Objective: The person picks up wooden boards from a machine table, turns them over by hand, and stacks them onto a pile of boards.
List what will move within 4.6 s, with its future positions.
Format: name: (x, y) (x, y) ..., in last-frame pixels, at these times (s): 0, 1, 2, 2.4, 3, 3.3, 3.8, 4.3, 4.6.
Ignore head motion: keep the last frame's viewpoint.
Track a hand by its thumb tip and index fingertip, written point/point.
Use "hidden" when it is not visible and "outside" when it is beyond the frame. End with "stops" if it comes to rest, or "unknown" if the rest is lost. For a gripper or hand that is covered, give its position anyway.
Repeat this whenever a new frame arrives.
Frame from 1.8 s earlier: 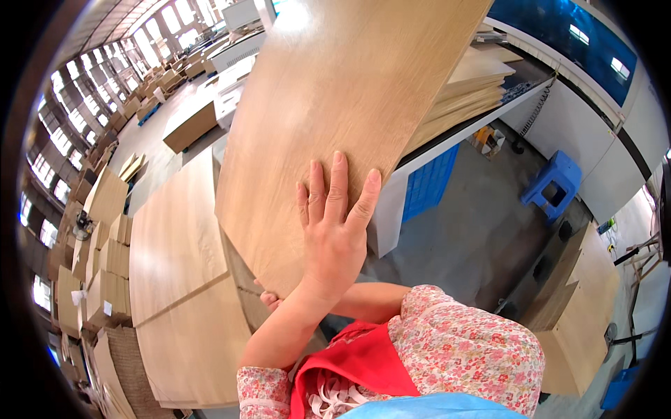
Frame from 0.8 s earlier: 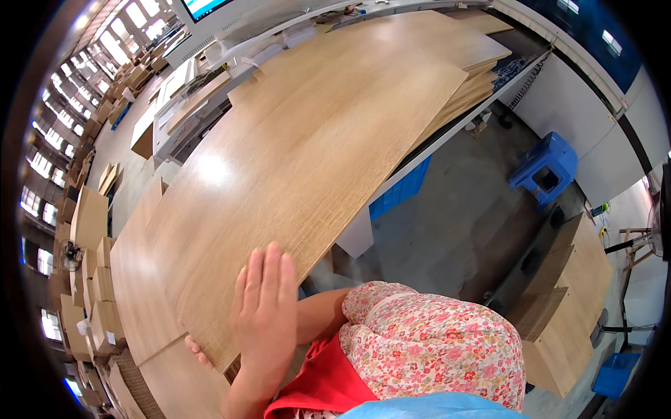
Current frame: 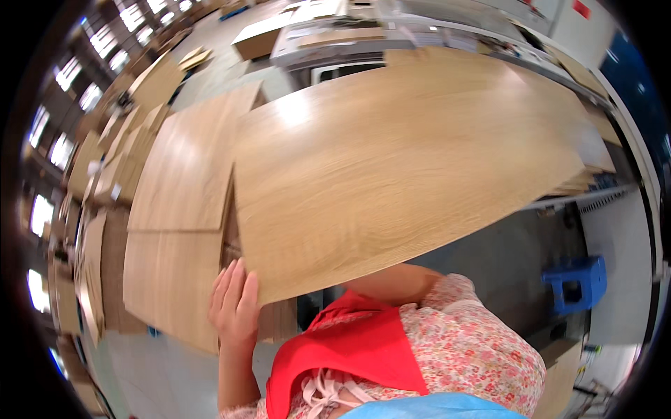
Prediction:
light oak wooden board: (393, 168) (413, 150) (432, 132) (374, 17) (379, 87) (404, 110) (469, 138) (515, 109) (508, 107)
left hand: (250, 285)/(249, 276) (298, 237)/(280, 204) (273, 124)/(272, 109) (198, 78)/(198, 71) (201, 171)/(198, 161) (233, 210)/(259, 202) (273, 168)/(279, 168) (438, 64)/(432, 68) (456, 82)/(449, 75)
right hand: (290, 281)/(271, 279) (398, 211)/(364, 216) (534, 171)/(538, 155) unknown

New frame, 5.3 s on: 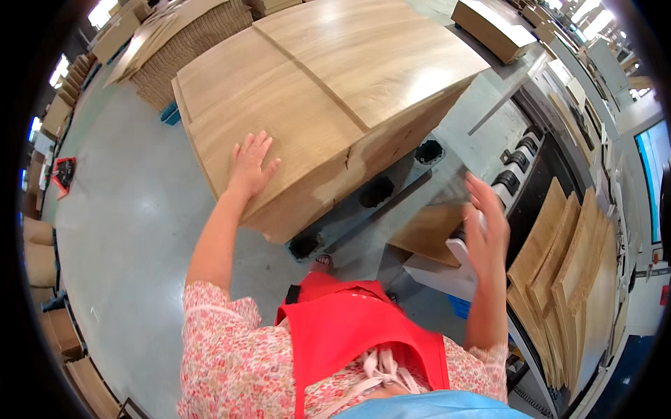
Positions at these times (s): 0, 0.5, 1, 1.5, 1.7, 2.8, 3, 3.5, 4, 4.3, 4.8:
light oak wooden board: (398, 68) (381, 67) (311, 159) (295, 176) (301, 181) (285, 174) (282, 175) (270, 180) (243, 106) (268, 119) (288, 145)
left hand: (276, 160)/(266, 141) (280, 162)/(270, 138) (215, 200)/(200, 181) (156, 210)/(167, 213) (155, 207)/(168, 212) (172, 228)/(170, 219) (168, 220)/(175, 214) (155, 208)/(169, 202) (100, 158)/(105, 163) (129, 146)/(135, 153) (157, 168)/(164, 176)
right hand: (469, 208)/(475, 180) (343, 128)/(362, 112) (282, 214)/(280, 198) (436, 179)/(424, 184) (438, 188)/(423, 192) (446, 189)/(445, 191) (448, 188)/(446, 191) (450, 188)/(451, 197) (530, 115)/(519, 110) (442, 170)/(442, 165) (413, 176)/(415, 173)

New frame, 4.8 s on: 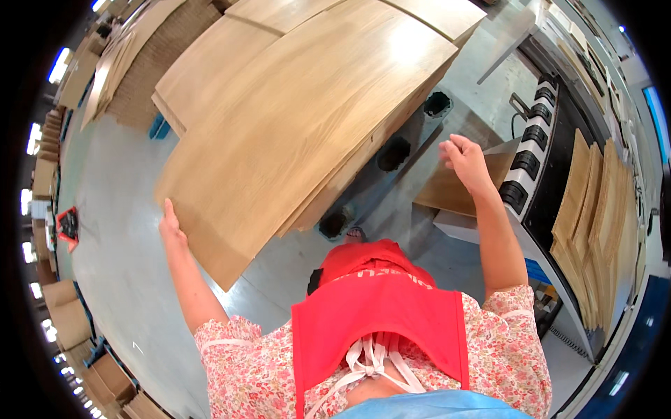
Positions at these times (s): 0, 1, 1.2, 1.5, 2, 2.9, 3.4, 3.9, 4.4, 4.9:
light oak wooden board: (299, 131) (287, 133) (295, 132) (310, 127) (560, 172) (617, 238) (621, 236) (629, 231) stops
light oak wooden board: (278, 8) (278, 8) (278, 8) (278, 8) (278, 8) (278, 8) (278, 8) (278, 8) outside outside
left hand: (165, 198)/(174, 202) (216, 252)/(190, 257) (204, 244)/(190, 246) (184, 236)/(193, 231) (291, 102)/(289, 99) (613, 222)/(616, 201) (451, 55)/(435, 28) (297, 34)/(277, 24) (313, 48)/(296, 34) (307, 33)/(303, 21)
right hand: (447, 143)/(446, 139) (397, 87)/(408, 74) (430, 78)/(438, 83) (454, 94)/(460, 102) (627, 292)/(629, 289) (612, 300)/(614, 295) (617, 309)/(619, 309) (600, 215)/(608, 201) (420, 136)/(427, 116) (434, 185)/(444, 169)

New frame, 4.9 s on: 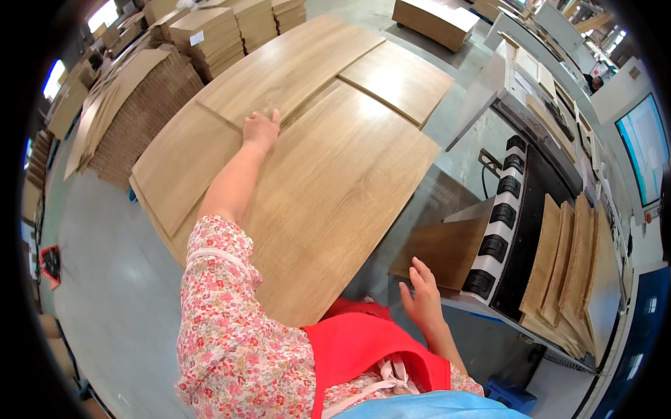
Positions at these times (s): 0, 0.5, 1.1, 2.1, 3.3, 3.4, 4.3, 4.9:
light oak wooden board: (288, 69) (288, 110) (286, 238) (276, 243) (235, 200) (238, 194) (543, 239) (601, 289)
left hand: (275, 126)/(270, 110) (259, 198)/(267, 180) (196, 334)/(180, 328) (194, 337)/(194, 331) (103, 297)/(110, 292) (104, 289)/(112, 284) (405, 119)/(423, 121) (594, 216)/(579, 204)
right hand: (402, 286)/(411, 270) (399, 275)/(405, 263) (377, 216)/(386, 201) (423, 183)/(417, 191) (382, 148)/(376, 149) (386, 149)/(381, 150) (625, 316)/(619, 315) (590, 329)/(597, 326)

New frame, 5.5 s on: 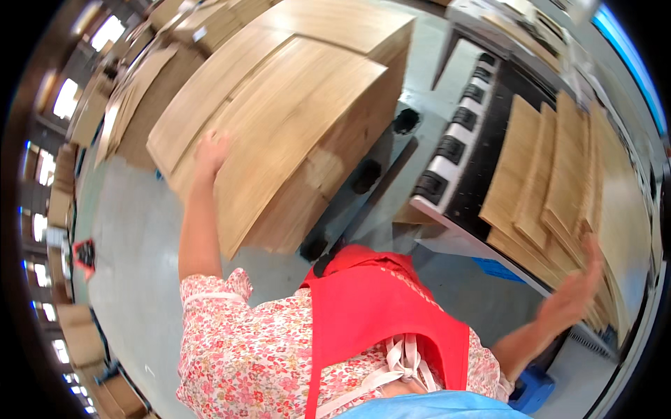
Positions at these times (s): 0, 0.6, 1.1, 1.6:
light oak wooden board: (288, 126) (274, 150) stops
left hand: (231, 132)/(218, 127) (226, 239)/(235, 244) (224, 240)/(240, 245) (227, 247)/(221, 246)
right hand: (571, 260)/(588, 242) (330, 154)/(335, 158) (319, 154)/(317, 165) (314, 152)/(309, 164)

